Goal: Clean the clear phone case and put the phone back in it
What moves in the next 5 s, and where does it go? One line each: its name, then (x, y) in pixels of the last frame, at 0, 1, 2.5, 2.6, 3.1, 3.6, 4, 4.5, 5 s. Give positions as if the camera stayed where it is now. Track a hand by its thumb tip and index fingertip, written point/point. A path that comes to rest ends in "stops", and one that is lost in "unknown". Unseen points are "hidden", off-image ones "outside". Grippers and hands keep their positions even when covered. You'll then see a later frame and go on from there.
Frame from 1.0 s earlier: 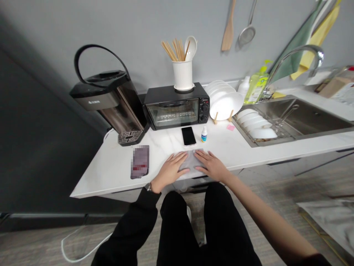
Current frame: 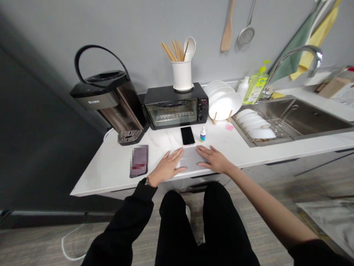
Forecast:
small white spray bottle with blue label: (203, 134) (203, 134) (196, 138) (196, 138) (201, 133) (198, 137) (196, 145) (197, 149) (196, 148)
small clear bottle cap: hidden hidden (187, 136) (186, 137) (170, 130) (174, 131) stops
left hand: (186, 169)/(185, 150) (179, 167)/(176, 144) (194, 136)/(187, 138) (195, 137)/(185, 139) (174, 123)/(173, 136) (179, 125)/(175, 134) (180, 124)/(176, 134) stops
right hand: (199, 164)/(195, 149) (203, 163)/(201, 147) (190, 139)/(189, 137) (190, 140)/(190, 138) (193, 135)/(196, 136) (194, 135)/(191, 133) (193, 147)/(184, 143) (195, 149)/(186, 149) (194, 148)/(187, 147)

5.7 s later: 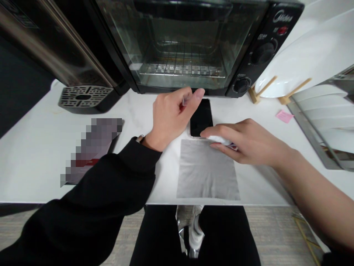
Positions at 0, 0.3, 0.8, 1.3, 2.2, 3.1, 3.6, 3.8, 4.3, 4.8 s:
small white spray bottle with blue label: (220, 140) (225, 124) (233, 121) (247, 92) (256, 98) stops
small clear bottle cap: (184, 102) (205, 111) hidden hidden hidden hidden hidden hidden hidden hidden
black-screen smartphone: (201, 118) (201, 118) (201, 118) (200, 117) (198, 111) (219, 126) (212, 104) (214, 102) (220, 108) hidden
clear phone case: (201, 120) (201, 120) (201, 120) (199, 119) (198, 112) (220, 126) (213, 105) (215, 104) (222, 110) (227, 95)
left hand: (206, 90)/(186, 113) (214, 108)/(202, 124) (218, 105)/(208, 114) (199, 120)/(194, 102) (194, 122)/(191, 104) (206, 136)/(218, 109) (205, 120)/(203, 87) (209, 121)/(205, 81) (219, 130)/(212, 75) unknown
right hand: (215, 146)/(202, 135) (218, 131)/(214, 101) (221, 126)/(217, 110) (236, 101)/(254, 72) (304, 73)/(305, 60) (239, 96)/(228, 120) (241, 94)/(227, 97) (245, 94)/(232, 95) (245, 95)/(230, 99) (250, 89)/(233, 96)

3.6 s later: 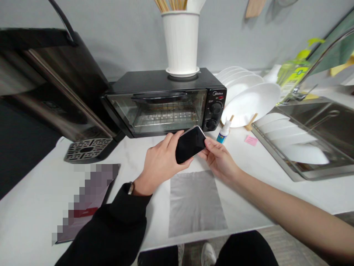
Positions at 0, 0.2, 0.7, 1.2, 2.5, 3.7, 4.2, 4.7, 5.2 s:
gray cleaning cloth: (196, 202) (196, 202) (196, 202) (196, 202) (196, 202) (259, 178) (198, 184) (198, 190) (191, 194)
black-screen smartphone: (190, 144) (191, 143) (196, 147) hidden (188, 149) (184, 150) stops
clear phone case: (191, 145) (192, 144) (198, 149) (197, 140) (202, 175) (188, 188) (185, 191) (185, 193) (188, 194)
left hand: (189, 156)/(183, 133) (191, 157)/(182, 130) (199, 164)/(185, 128) unknown
right hand: (204, 140)/(198, 140) (208, 138)/(202, 138) (209, 138)/(201, 141) (208, 138)/(201, 140) (199, 148)/(196, 148) (266, 180)/(264, 183) (205, 213)/(197, 188) (207, 230)/(195, 202) (192, 246)/(184, 210)

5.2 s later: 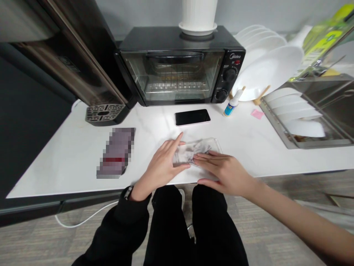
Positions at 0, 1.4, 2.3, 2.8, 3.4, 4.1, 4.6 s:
gray cleaning cloth: (198, 151) (211, 148) (181, 155) (185, 152) (194, 149) (182, 154) (184, 154)
right hand: (198, 181)/(192, 161) (203, 167)/(203, 151) (172, 184)/(177, 161) (179, 175)/(185, 156) (182, 174)/(190, 153) (171, 182)/(179, 159) (174, 178)/(185, 153)

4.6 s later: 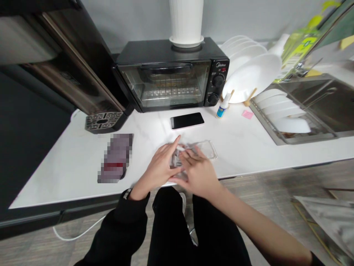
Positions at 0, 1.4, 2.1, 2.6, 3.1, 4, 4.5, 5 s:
gray cleaning cloth: (180, 156) (190, 160) (207, 153) (202, 154) (194, 159) (186, 156) (195, 154) (208, 153)
clear phone case: (196, 152) (192, 158) stops
left hand: (183, 165)/(182, 135) (187, 171)/(184, 137) stops
right hand: (172, 179)/(182, 155) (193, 189)/(193, 166) (204, 177)/(206, 159) (203, 176)/(202, 162) (195, 181)/(193, 168) (186, 179)/(185, 162) (191, 182)/(190, 158) (201, 180)/(202, 159)

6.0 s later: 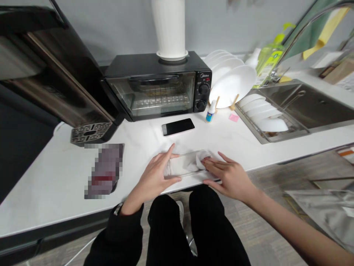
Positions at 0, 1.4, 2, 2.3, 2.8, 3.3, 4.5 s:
gray cleaning cloth: (202, 160) (171, 161) (172, 164) (200, 159) (202, 159) (192, 164) (195, 160)
right hand: (200, 184)/(197, 167) (165, 191)/(172, 171) (163, 198)/(171, 171) (201, 178)/(198, 163) (204, 180)/(201, 166) (200, 187)/(194, 170) (199, 182)/(196, 167)

